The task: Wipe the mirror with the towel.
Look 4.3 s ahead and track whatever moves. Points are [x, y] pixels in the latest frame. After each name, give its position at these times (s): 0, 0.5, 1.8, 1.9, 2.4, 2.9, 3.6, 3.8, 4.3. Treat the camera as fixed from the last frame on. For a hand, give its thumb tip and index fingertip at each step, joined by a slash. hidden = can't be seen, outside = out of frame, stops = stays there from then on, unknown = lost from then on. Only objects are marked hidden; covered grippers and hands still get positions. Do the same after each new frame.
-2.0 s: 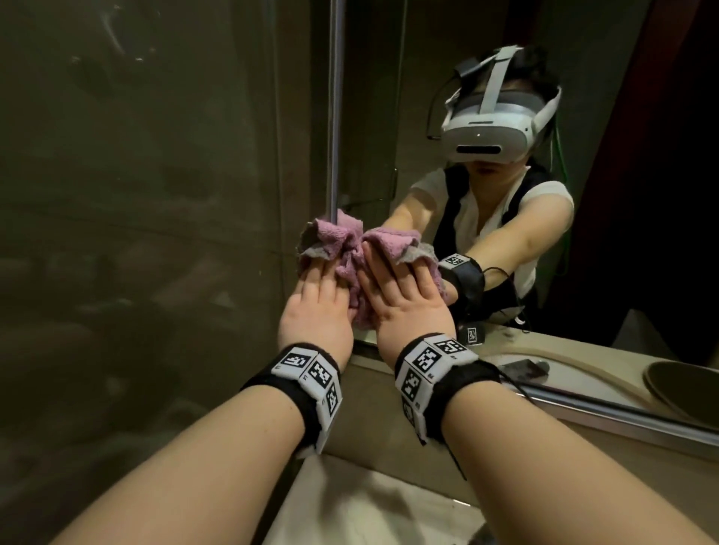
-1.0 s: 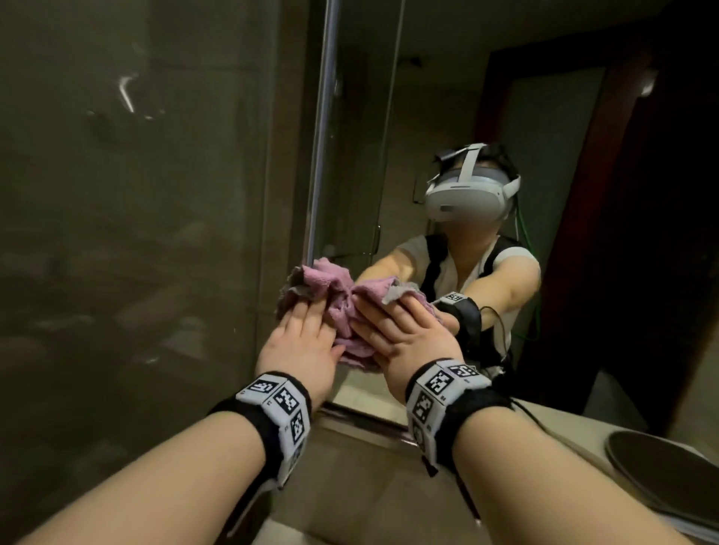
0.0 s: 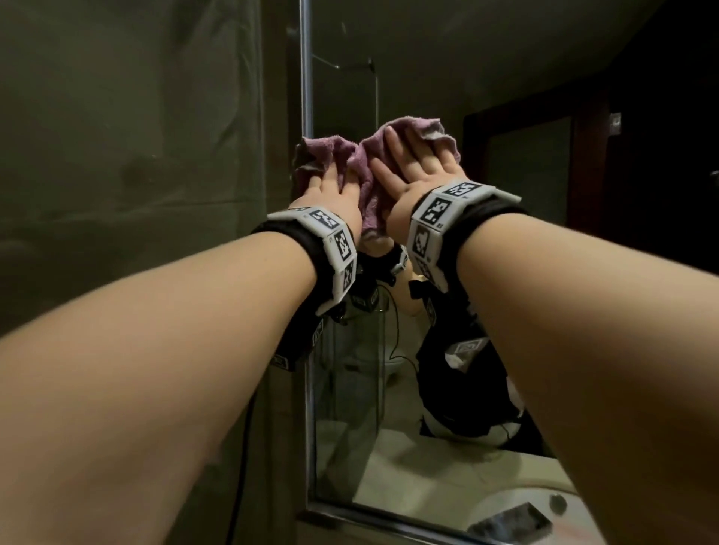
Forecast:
pink and grey towel: [371, 171] [400, 238] [364, 510] [371, 510] [417, 439] [445, 513] [501, 448] [508, 445] outside
left hand: [364, 212]/[350, 164] [391, 277]/[381, 237] outside/[343, 503] outside/[354, 508] [406, 494]/[404, 453] outside/[432, 526] [493, 509]/[488, 470] [490, 506]/[489, 467] outside
right hand: [376, 229]/[369, 152] [399, 289]/[400, 217] outside/[357, 505] outside/[369, 496] [440, 480]/[413, 426] outside/[461, 539] [539, 501]/[501, 444] [537, 487]/[503, 429] outside

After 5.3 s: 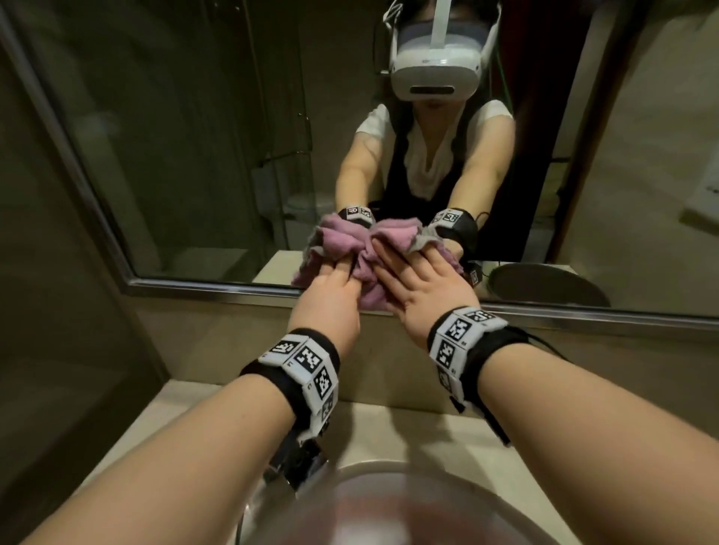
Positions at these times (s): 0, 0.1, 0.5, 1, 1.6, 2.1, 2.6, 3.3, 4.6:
pink and grey towel: [372, 254] [383, 276] [397, 279] [462, 196] [481, 290] [570, 218] [587, 298] outside outside
left hand: [357, 294]/[366, 256] [370, 316]/[379, 283] [390, 322]/[389, 280] [443, 251]/[454, 190] [466, 332]/[467, 303] [567, 266]/[566, 201] [588, 348]/[569, 309] outside outside
right hand: [394, 310]/[389, 281] [402, 334]/[398, 303] [413, 309]/[393, 270] [475, 239]/[467, 177] [500, 331]/[485, 284] [581, 262]/[581, 200] [591, 352]/[592, 295] outside outside

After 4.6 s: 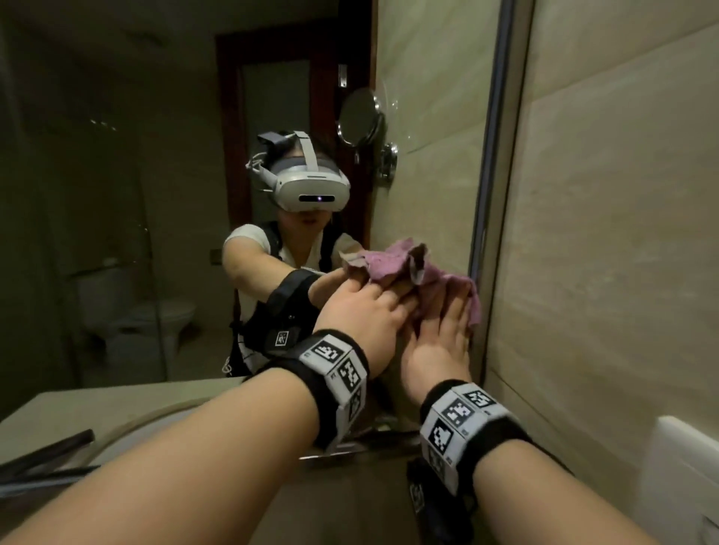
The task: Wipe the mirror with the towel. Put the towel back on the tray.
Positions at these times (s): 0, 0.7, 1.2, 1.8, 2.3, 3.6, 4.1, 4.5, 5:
pink and grey towel: [413, 279] [413, 80] [401, 44] [332, 60] [324, 216] [332, 456] outside hidden hidden
left hand: [410, 313]/[428, 281] [400, 138]/[420, 74] [385, 92]/[395, 42] [318, 116]/[326, 59] [308, 262]/[322, 219] [305, 479]/[323, 449] outside unknown
right hand: [406, 322]/[444, 279] [407, 138]/[432, 83] [403, 99]/[426, 46] [341, 119]/[364, 52] [329, 267]/[350, 209] [348, 538]/[352, 439] outside unknown

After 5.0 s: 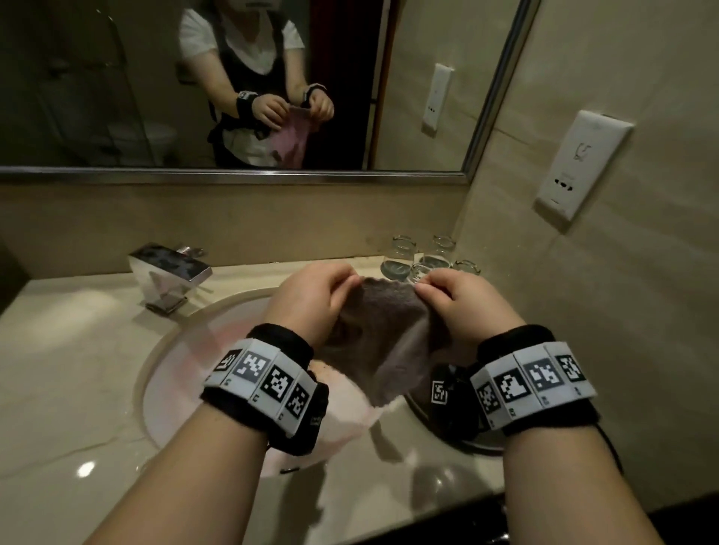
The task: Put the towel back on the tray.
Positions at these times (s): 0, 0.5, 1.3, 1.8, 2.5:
pink and grey towel: [382, 337] [447, 347] [485, 295] [478, 339] [473, 367]
left hand: [357, 272]/[354, 285] [429, 288]/[435, 279] [439, 235]/[440, 233] [470, 370]/[461, 367] [478, 408]/[458, 414]
right hand: [414, 282]/[417, 298] [481, 318]/[488, 321] [537, 250]/[534, 244] [532, 360]/[531, 365] [532, 396]/[533, 403]

